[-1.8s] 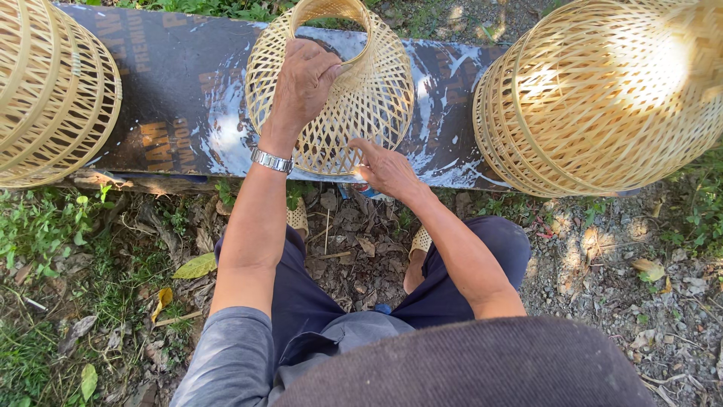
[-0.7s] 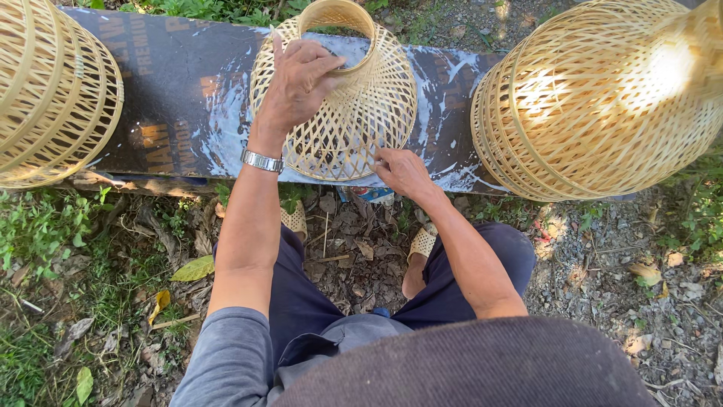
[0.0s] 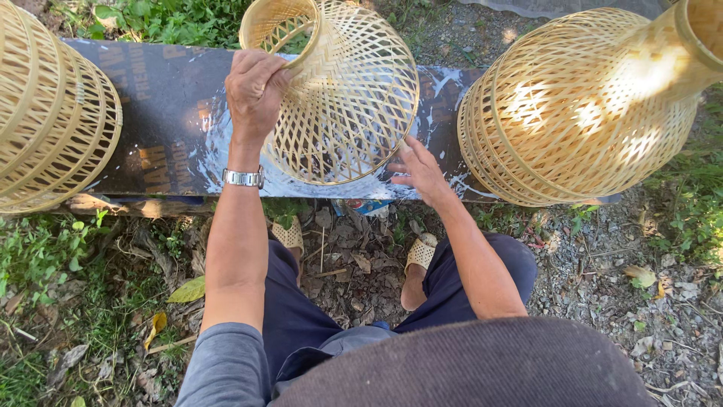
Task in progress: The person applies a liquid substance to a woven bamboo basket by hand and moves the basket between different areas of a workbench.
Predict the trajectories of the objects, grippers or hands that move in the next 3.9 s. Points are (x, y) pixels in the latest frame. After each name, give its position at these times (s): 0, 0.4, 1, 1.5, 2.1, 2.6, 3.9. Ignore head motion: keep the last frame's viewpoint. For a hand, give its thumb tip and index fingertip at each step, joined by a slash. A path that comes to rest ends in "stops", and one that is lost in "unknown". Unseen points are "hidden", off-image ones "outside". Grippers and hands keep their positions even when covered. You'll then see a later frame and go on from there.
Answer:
woven bamboo basket with narrow neck: (330, 88) (352, 85) (344, 119) (331, 120) (328, 119) (334, 121) (351, 109)
left hand: (295, 71)/(288, 61) (320, 95)/(323, 83) (301, 80)/(293, 60) (311, 89)/(297, 72) (312, 88)/(296, 71) (319, 89)/(288, 62) (336, 66)/(336, 71)
right hand: (406, 148)/(408, 135) (420, 140)/(412, 138) (410, 142)/(413, 137) (333, 105)/(335, 100) (334, 106)/(341, 102) (345, 97)/(346, 72) (428, 201)/(430, 180)

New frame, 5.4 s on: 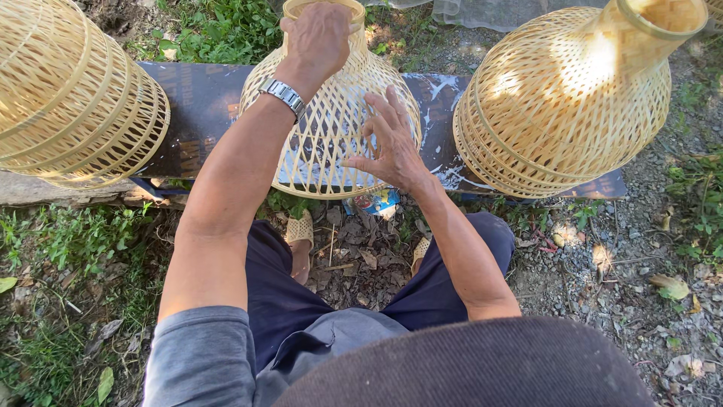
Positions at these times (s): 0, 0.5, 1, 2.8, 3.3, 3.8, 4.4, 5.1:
woven bamboo basket with narrow neck: (330, 102) (326, 77) outside hidden outside stops
left hand: (345, 27)/(340, 29) outside/(308, 3) outside unknown
right hand: (345, 164)/(370, 139) (407, 127)/(426, 114) (395, 153)/(406, 133) (411, 176)/(413, 159) unknown

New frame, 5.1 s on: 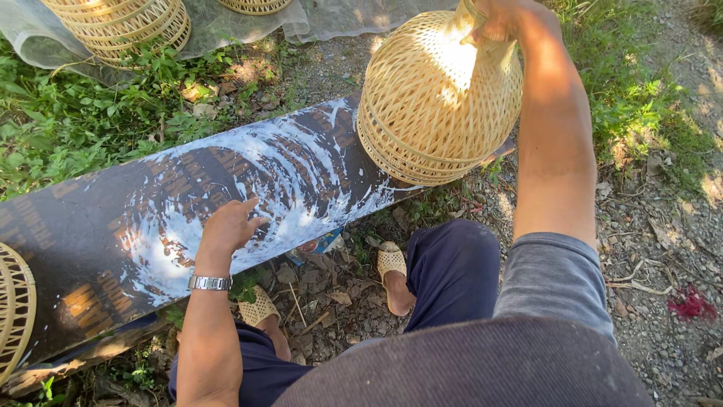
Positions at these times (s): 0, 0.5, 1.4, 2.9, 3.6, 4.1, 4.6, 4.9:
woven bamboo basket with narrow neck: (448, 77) (427, 26) (245, 156) (242, 163) (239, 158) (232, 160) (231, 161) (213, 167)
left hand: (266, 219)/(256, 198) (250, 206)/(238, 186) (7, 219)/(32, 162) (86, 167)/(113, 129) (243, 143)/(236, 127) (236, 143)/(227, 130) (234, 144)/(226, 130) (231, 144)/(215, 124)
right hand: (473, 38)/(480, 29) (450, 22)/(456, 16) (277, 127)/(276, 124) (316, 186)/(303, 160) (322, 211)/(307, 196) (307, 223)/(284, 203) (308, 222)/(288, 205) (295, 221)/(278, 201)

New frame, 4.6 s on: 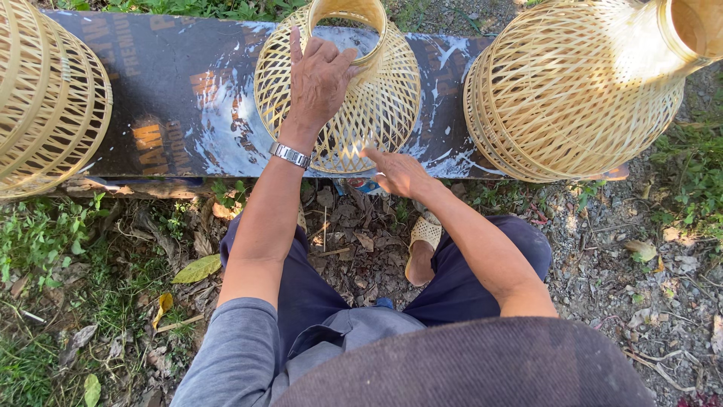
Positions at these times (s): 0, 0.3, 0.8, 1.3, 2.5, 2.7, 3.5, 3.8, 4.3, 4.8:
woven bamboo basket with narrow neck: (339, 84) (322, 83) (323, 83) (323, 83) (303, 82) (303, 80) (302, 83) stops
left hand: (355, 68)/(356, 50) (353, 68)/(350, 39) (346, 64)/(346, 42) (346, 69)/(344, 53) (337, 60)/(327, 52) (331, 63)/(323, 30) (317, 68)/(317, 57) (322, 64)/(315, 58) (317, 67)/(308, 58) (319, 67)/(307, 65)
right hand: (378, 178)/(367, 152) (368, 172)/(361, 145) (359, 173)/(347, 145) (354, 169)/(346, 148) (349, 167)/(336, 145) (361, 149)/(354, 134) (354, 161)/(349, 144) (363, 155)/(361, 140) (355, 166)/(342, 144) (352, 165)/(342, 143)

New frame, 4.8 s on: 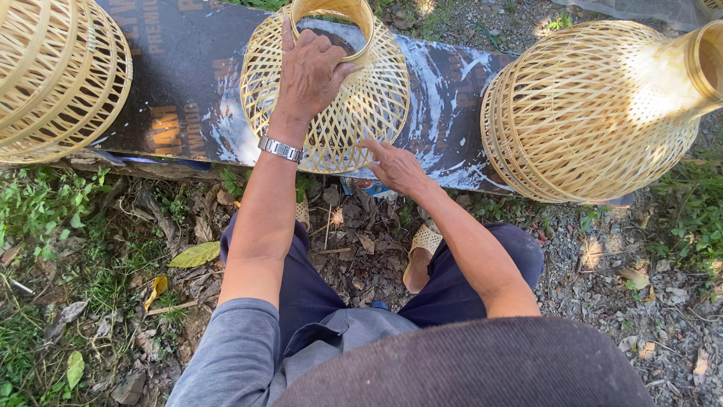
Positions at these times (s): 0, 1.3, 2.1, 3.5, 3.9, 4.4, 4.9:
left hand: (351, 67)/(340, 64) (344, 70)/(341, 58) (354, 63)/(343, 65) (348, 64)/(337, 61) (341, 60)/(336, 47) (344, 59)/(338, 53) (336, 76)/(331, 27)

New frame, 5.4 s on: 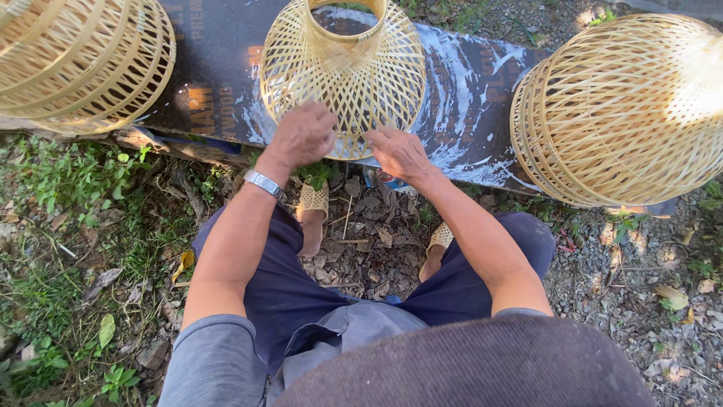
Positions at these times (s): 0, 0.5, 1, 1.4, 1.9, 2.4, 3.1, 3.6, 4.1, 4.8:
woven bamboo basket with narrow neck: (343, 66) (346, 70) (344, 72) (345, 72) (344, 70) (344, 69) (344, 68) (349, 70) (349, 79) (347, 80)
left hand: (328, 131)/(327, 126) (337, 145)/(332, 142) (337, 144)/(333, 141) (340, 144)/(334, 142) (340, 143)/(335, 141) (341, 145)/(335, 141) (331, 76)/(322, 32) (376, 46)/(374, 28) (358, 63)/(355, 25) (351, 68)/(352, 40)
right hand: (374, 148)/(370, 138) (359, 142)/(362, 142) (357, 144)/(363, 145) (358, 145)/(363, 145) (356, 141)/(364, 143) (359, 144)/(362, 143) (394, 129)/(397, 113) (415, 155)/(415, 136) (407, 165)/(403, 141) (412, 152)/(402, 131)

